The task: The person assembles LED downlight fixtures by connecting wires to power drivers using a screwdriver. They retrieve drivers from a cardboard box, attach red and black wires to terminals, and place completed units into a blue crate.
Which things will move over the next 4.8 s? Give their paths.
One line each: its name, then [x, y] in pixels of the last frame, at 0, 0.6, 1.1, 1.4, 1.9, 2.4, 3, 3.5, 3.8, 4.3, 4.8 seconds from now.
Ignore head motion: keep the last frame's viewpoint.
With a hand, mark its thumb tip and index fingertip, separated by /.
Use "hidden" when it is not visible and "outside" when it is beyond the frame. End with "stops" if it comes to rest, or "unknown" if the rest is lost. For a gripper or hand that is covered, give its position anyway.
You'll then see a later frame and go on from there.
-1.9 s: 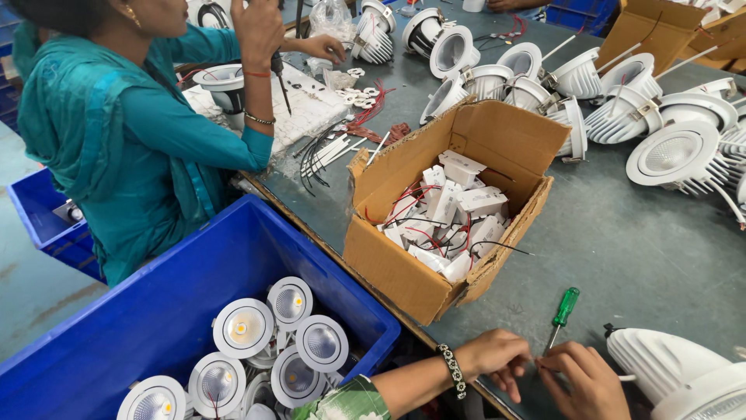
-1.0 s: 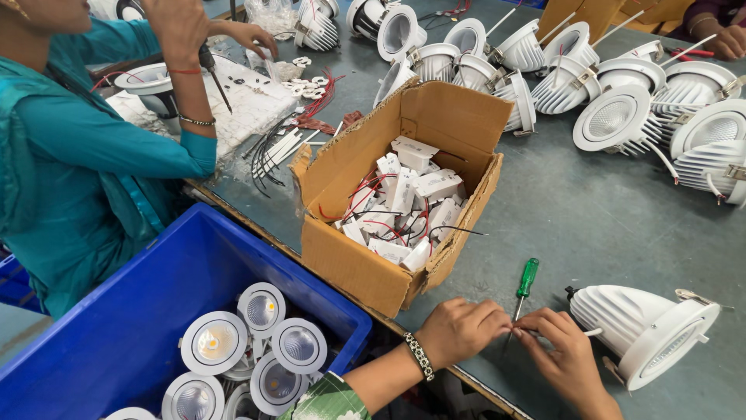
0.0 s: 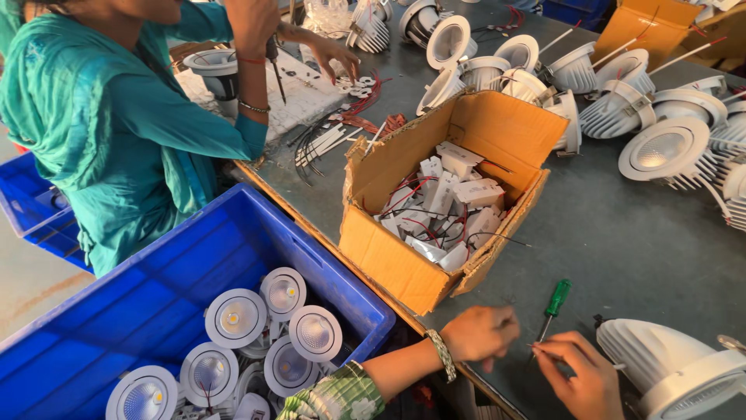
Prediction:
white finned LED downlight with cable: [674, 369] [673, 365] [674, 351] [668, 344] [671, 351] [674, 352] [677, 356] [676, 358] [669, 348] [670, 346] [665, 342]
left hand: [517, 334]/[510, 337] [529, 352]/[525, 342] [521, 341]/[522, 353] [522, 341]/[522, 326] [527, 347]/[524, 345] [532, 350]/[534, 334] [534, 350]/[533, 343] [516, 339]/[514, 350] [527, 350]/[525, 336] [525, 342]/[524, 350] [539, 359]/[531, 335]
right hand: [537, 353]/[541, 347] [543, 353]/[548, 348] [543, 350]/[546, 347] [546, 349]/[552, 345] [542, 352]/[547, 349] [544, 354]/[550, 349] [543, 358]/[547, 350] [537, 355]/[545, 358] [544, 355]/[547, 349] [542, 351]/[548, 348] [549, 344]/[554, 337]

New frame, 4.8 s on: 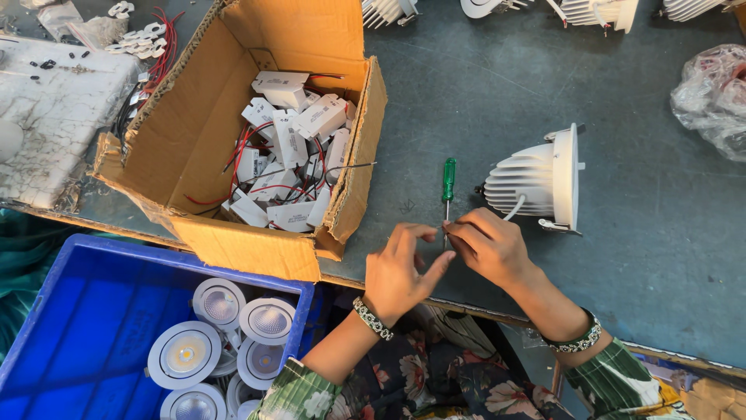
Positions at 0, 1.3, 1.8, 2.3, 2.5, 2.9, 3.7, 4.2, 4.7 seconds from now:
white finned LED downlight with cable: [536, 181] [546, 194] [536, 213] [534, 195] [539, 200] [537, 199] [496, 205] [498, 204] [494, 197]
left hand: [444, 254]/[428, 237] [434, 255]/[441, 242] [433, 241]/[426, 235] [426, 257]/[421, 249] [436, 265]/[429, 251] [434, 260]/[428, 255] [434, 268]/[431, 253] [429, 266]/[428, 253] [433, 254]/[434, 254]
right hand: [449, 234]/[449, 228] [448, 230]/[449, 243] [447, 235]/[440, 234] [446, 252]/[447, 245] [447, 253]/[447, 248] [445, 255]/[447, 248] [457, 240]/[460, 237] [458, 243]/[459, 240] [454, 242]/[450, 232]

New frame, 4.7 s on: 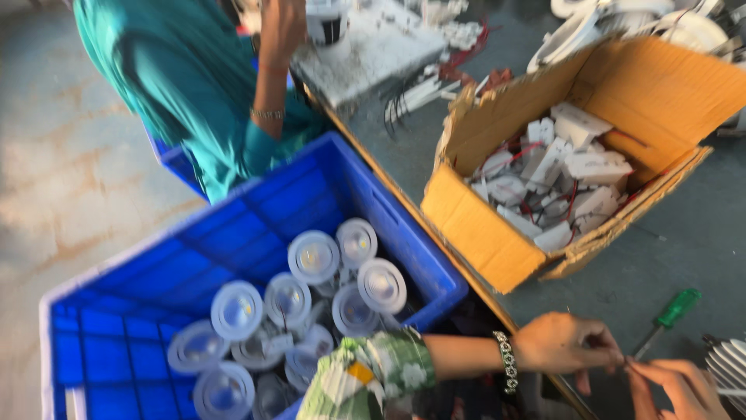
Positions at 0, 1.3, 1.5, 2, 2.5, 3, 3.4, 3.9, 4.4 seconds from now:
white finned LED downlight with cable: [730, 369] outside outside outside outside outside outside outside outside
left hand: [613, 364]/[609, 365] [625, 373]/[619, 359] [628, 374]/[619, 368] [610, 363]/[609, 378] [643, 380]/[658, 367] [632, 386]/[624, 396] [609, 174]/[586, 174] [558, 165]/[550, 117] [617, 378]/[651, 377]
right hand: [632, 372]/[636, 359] [638, 374]/[651, 371] [645, 375]/[651, 373] [663, 397]/[665, 392] [660, 391]/[663, 388] [656, 392]/[661, 393] [665, 387]/[676, 389] [681, 391]/[696, 393] outside/[733, 418]

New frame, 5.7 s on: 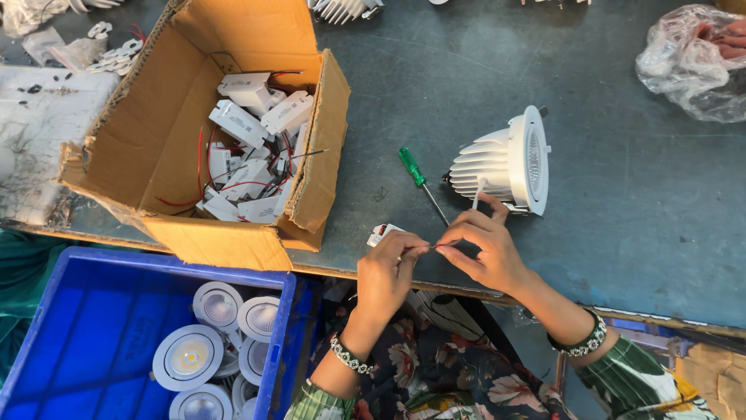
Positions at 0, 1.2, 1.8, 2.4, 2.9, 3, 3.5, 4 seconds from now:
white finned LED downlight with cable: [504, 163] [475, 181] [490, 171] [493, 169] [471, 188] [469, 186] [493, 166] [493, 164]
green-handled screwdriver: [421, 182] [421, 182] [421, 182] [421, 182] [421, 182] [421, 182] [421, 182] [399, 156]
white LED driver with red and black wires: [385, 237] [354, 242] [390, 245] [406, 263] stops
left hand: [418, 247]/[418, 242] [411, 255]/[402, 249] [405, 268]/[378, 227] [419, 265]/[410, 236] [429, 251]/[421, 246] [430, 248]/[422, 245] [411, 180]/[396, 184] [406, 154]/[393, 155]
right hand: [439, 252]/[445, 245] [440, 245]/[444, 240] [447, 244]/[453, 238] [445, 248]/[450, 241] [450, 249]/[452, 237] [448, 248]/[453, 237] [452, 241]/[456, 236] [453, 238]/[456, 234]

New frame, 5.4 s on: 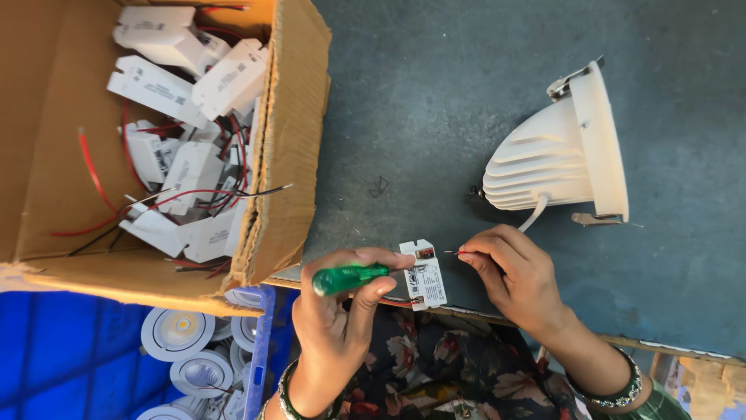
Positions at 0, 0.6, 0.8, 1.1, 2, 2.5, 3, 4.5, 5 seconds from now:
white finned LED downlight with cable: [559, 152] [559, 152] [558, 152] [559, 152] [557, 154] [557, 153] [555, 162] [563, 166] [504, 183]
green-handled screwdriver: [367, 275] [378, 274] [384, 282] [385, 284] [390, 292] [395, 292] [407, 298] [410, 304] [419, 282]
white LED driver with red and black wires: [423, 274] [422, 272] [423, 271] [423, 271] [421, 267] [422, 268] [421, 260] [420, 257] hidden
left hand: [388, 277]/[363, 257] [405, 271]/[368, 254] [415, 279]/[373, 263] [420, 284]/[373, 266] [428, 294]/[380, 272] [432, 293]/[388, 272] [441, 295]/[407, 271] [440, 301]/[408, 276] [419, 300]/[399, 279]
right hand: [464, 255]/[469, 245] [460, 257]/[467, 247] [460, 256]/[467, 248] [461, 258]/[467, 249] [459, 258]/[464, 249] [457, 260]/[463, 250] [449, 260]/[454, 251] [447, 259]/[454, 251] [462, 246]/[462, 239]

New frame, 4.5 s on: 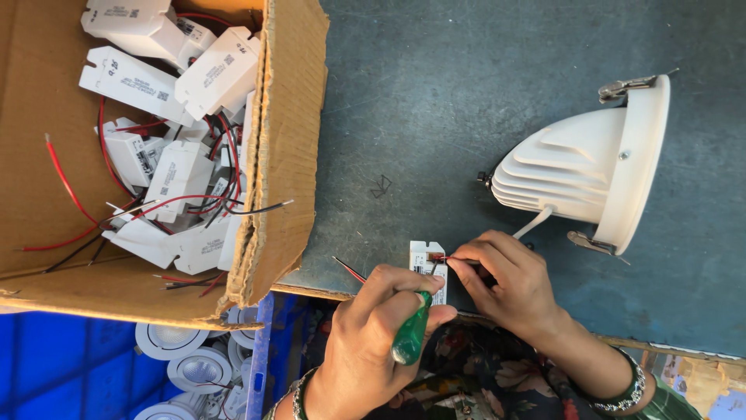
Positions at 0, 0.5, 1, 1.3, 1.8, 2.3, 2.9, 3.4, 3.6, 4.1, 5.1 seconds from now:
white finned LED downlight with cable: [583, 163] [514, 177] [518, 154] [518, 148] hidden hidden [577, 164] [576, 164] [571, 157] [580, 163] [588, 170]
green-handled screwdriver: [416, 315] [415, 308] [409, 284] [407, 279] [415, 283] [410, 289] [393, 317] [391, 320] [391, 318] [391, 320] [399, 324]
white LED driver with red and black wires: [428, 266] hidden hidden hidden hidden hidden [400, 275] stops
left hand: [450, 315]/[417, 293] [428, 317]/[407, 297] [423, 305]/[402, 276] [420, 300]/[401, 279] [428, 310]/[409, 282] [423, 310]/[405, 281] [428, 311]/[395, 288] [428, 312]/[393, 292] [428, 313]/[393, 292] [430, 316]/[392, 297] [432, 318]/[398, 299]
right hand: [453, 261]/[461, 252] [467, 243]/[467, 236] [479, 212]/[480, 199] [480, 209]/[483, 186] [490, 182]/[481, 170] [483, 200]/[483, 172] [447, 259]/[473, 226] [447, 259]/[471, 229] [446, 258]/[471, 228] [449, 257]/[470, 229] [446, 253]/[465, 231]

